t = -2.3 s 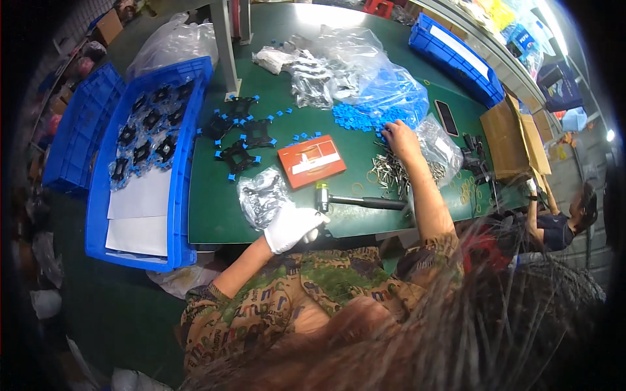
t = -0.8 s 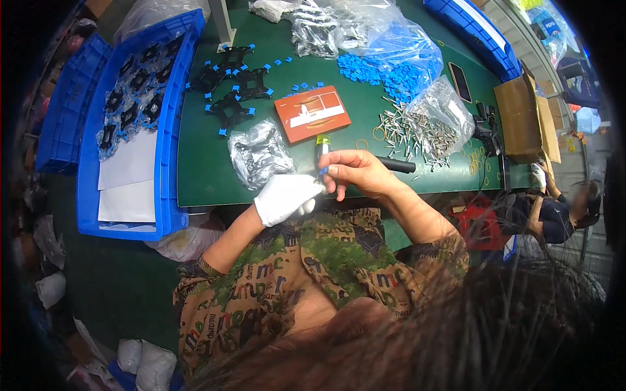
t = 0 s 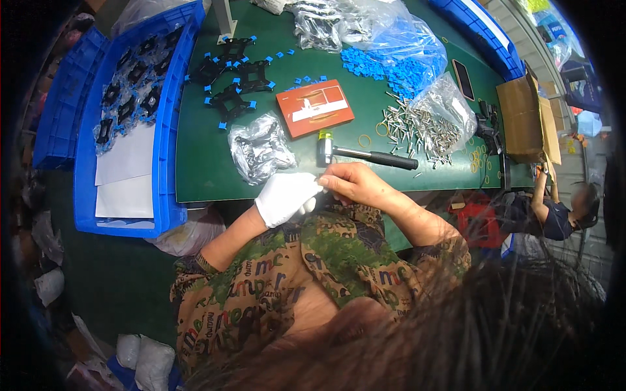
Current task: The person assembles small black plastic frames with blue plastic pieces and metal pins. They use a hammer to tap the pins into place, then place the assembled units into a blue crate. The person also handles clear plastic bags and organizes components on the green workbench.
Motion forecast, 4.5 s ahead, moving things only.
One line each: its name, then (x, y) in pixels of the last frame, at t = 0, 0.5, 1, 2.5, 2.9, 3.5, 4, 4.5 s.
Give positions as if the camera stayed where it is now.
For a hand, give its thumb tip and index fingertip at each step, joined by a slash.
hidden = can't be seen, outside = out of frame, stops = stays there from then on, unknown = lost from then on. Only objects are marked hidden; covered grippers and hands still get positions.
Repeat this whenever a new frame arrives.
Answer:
black plastic frame: (322, 200) (323, 202) (329, 215) hidden hidden hidden (327, 179) (329, 179)
small blue plastic piece: (326, 174) (326, 178) (328, 198) (330, 202) (331, 209) hidden hidden hidden
left hand: (317, 188)/(316, 194) (317, 189)/(322, 196) (326, 209)/(321, 217) (322, 218)/(324, 220) (325, 224)/(322, 222) (321, 221)/(321, 224) (313, 192)/(328, 158) (311, 166)/(322, 163)
right hand: (321, 181)/(326, 191) (331, 182)/(334, 182) (338, 199)/(341, 192) (337, 204)/(342, 205) (338, 213)/(344, 209) (324, 230)/(330, 231) (400, 142)/(401, 134) (395, 139)/(397, 136)

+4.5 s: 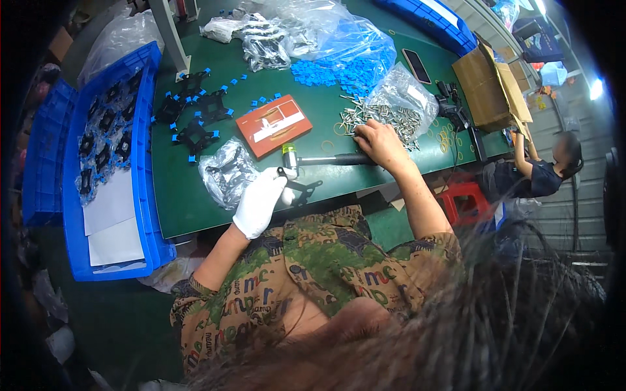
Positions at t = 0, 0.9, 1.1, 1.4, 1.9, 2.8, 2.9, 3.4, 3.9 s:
black plastic frame: (300, 190) (296, 198) (298, 201) (301, 208) (303, 216) (293, 212) (293, 214) hidden hidden
left hand: (280, 181)/(291, 176) (292, 184)/(292, 173) (294, 188)/(294, 177) (296, 196)/(301, 191) (295, 204)/(303, 205) (291, 197)/(296, 201) stops
right hand: (358, 139)/(360, 135) (303, 183)/(304, 174) (300, 184)/(298, 176) (305, 181)/(297, 168) (304, 193)/(298, 185) (321, 133)/(318, 122) (321, 105)/(318, 96) (284, 97)/(273, 95) (306, 90)/(301, 87)

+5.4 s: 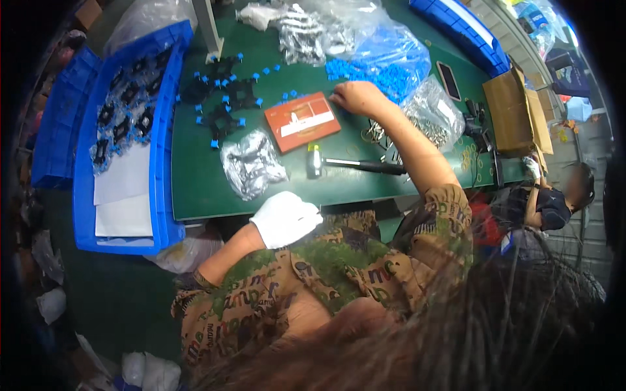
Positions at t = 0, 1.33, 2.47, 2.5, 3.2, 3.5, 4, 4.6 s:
black plastic frame: hidden hidden (306, 191) (307, 192) (317, 198) stops
small blue plastic piece: hidden (323, 218) (312, 222) (313, 223) (319, 229) (318, 230) (319, 225) (311, 217)
left hand: (318, 220)/(308, 222) (319, 231)/(310, 229) (288, 180)/(302, 175) (289, 179)/(304, 175) (305, 185)/(318, 181) (306, 188)/(319, 183) (312, 188)/(323, 183) (316, 187)/(316, 188)
right hand: (332, 100)/(341, 97) (329, 224)/(335, 220) (394, 154)/(387, 144) (395, 154)/(387, 144) (391, 152)/(380, 142) (393, 153)/(382, 145) (388, 150)/(383, 144) (332, 185)/(326, 185)

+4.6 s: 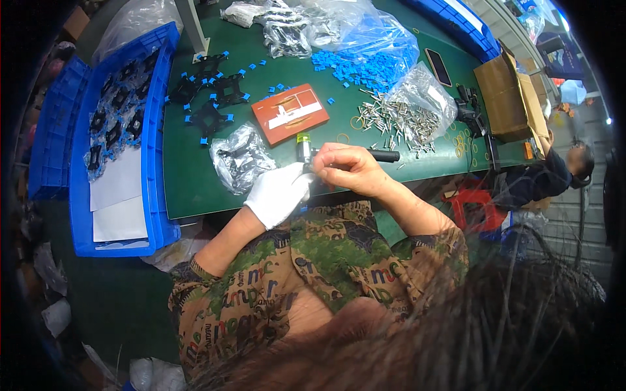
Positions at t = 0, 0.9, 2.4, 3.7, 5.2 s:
black plastic frame: (311, 192) (306, 213) (300, 210) (300, 209) hidden
small blue plastic piece: (303, 208) (290, 231) (290, 225) (290, 225) hidden
small blue plastic piece: (331, 101) (331, 101) (331, 104) (335, 105) (309, 206)
metal pin: (311, 166) (300, 187) (300, 185) (300, 185) hidden
left hand: (306, 178)/(307, 179) (301, 195)/(308, 199) (299, 193)/(305, 196) (301, 192)/(306, 196) (306, 221)/(298, 222)
right hand: (321, 174)/(315, 174) (311, 185)/(298, 175) (333, 106)/(328, 99) (343, 105)/(348, 102) (315, 208)/(317, 205)

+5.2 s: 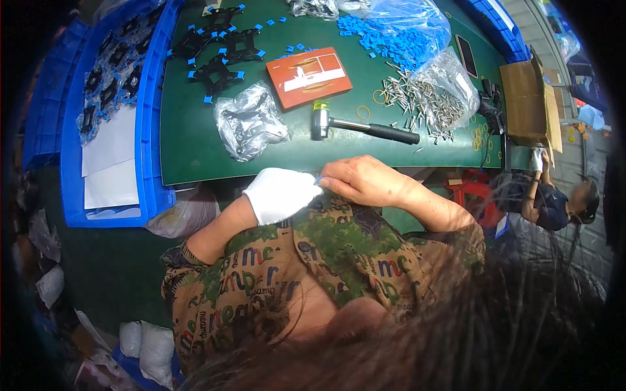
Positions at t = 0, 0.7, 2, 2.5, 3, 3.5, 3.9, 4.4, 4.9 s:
black plastic frame: hidden hidden (317, 149) (327, 164) (325, 170) (314, 178) (314, 186) (315, 192) (314, 179)
small blue plastic piece: hidden hidden (307, 175) (314, 195) (310, 199) (294, 198) (291, 206) (293, 201) (296, 196)
small blue plastic piece: (319, 180) hidden (338, 146) (352, 171) (350, 175) (333, 186) (332, 199) (332, 205) (334, 187)
metal pin: hidden hidden hidden (335, 121) (321, 131) (312, 148) stops
left hand: (314, 196)/(304, 196) (313, 202)/(316, 202) (300, 142)/(312, 133) (317, 140)/(326, 145) (313, 146)/(320, 151) (307, 157)/(318, 159) (309, 170)/(311, 173) (308, 176)/(318, 181) (309, 168)/(316, 164)
right hand: (327, 184)/(328, 180) (318, 195)/(334, 203) (392, 111)/(395, 106) (344, 122)/(343, 118) (331, 136)/(327, 128) (329, 146)/(314, 139) (323, 160)/(317, 152) (322, 166)/(312, 160) (374, 86)/(373, 75)

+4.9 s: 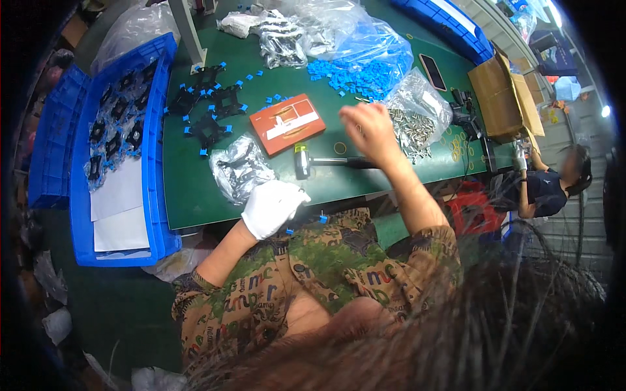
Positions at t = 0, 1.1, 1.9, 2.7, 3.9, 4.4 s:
black plastic frame: (304, 214) hidden hidden hidden (285, 154) (298, 120)
hammer with black handle and yellow tip: (340, 161) (340, 161) (340, 161) (340, 161) (340, 164) (367, 141)
small blue plastic piece: hidden hidden (320, 214) (319, 220) (308, 137) (320, 112)
metal pin: (300, 190) (318, 212) hidden hidden hidden hidden
left hand: (298, 204)/(304, 201) (315, 225)/(314, 224) (319, 226)/(311, 226) (317, 229)/(311, 230) (269, 149)/(277, 144) (285, 115)/(292, 104)
right hand: (347, 123)/(344, 113) (339, 108)/(348, 108) (326, 219)/(332, 215) (324, 227)/(332, 224) (348, 168)/(350, 153) (364, 148)/(368, 140)

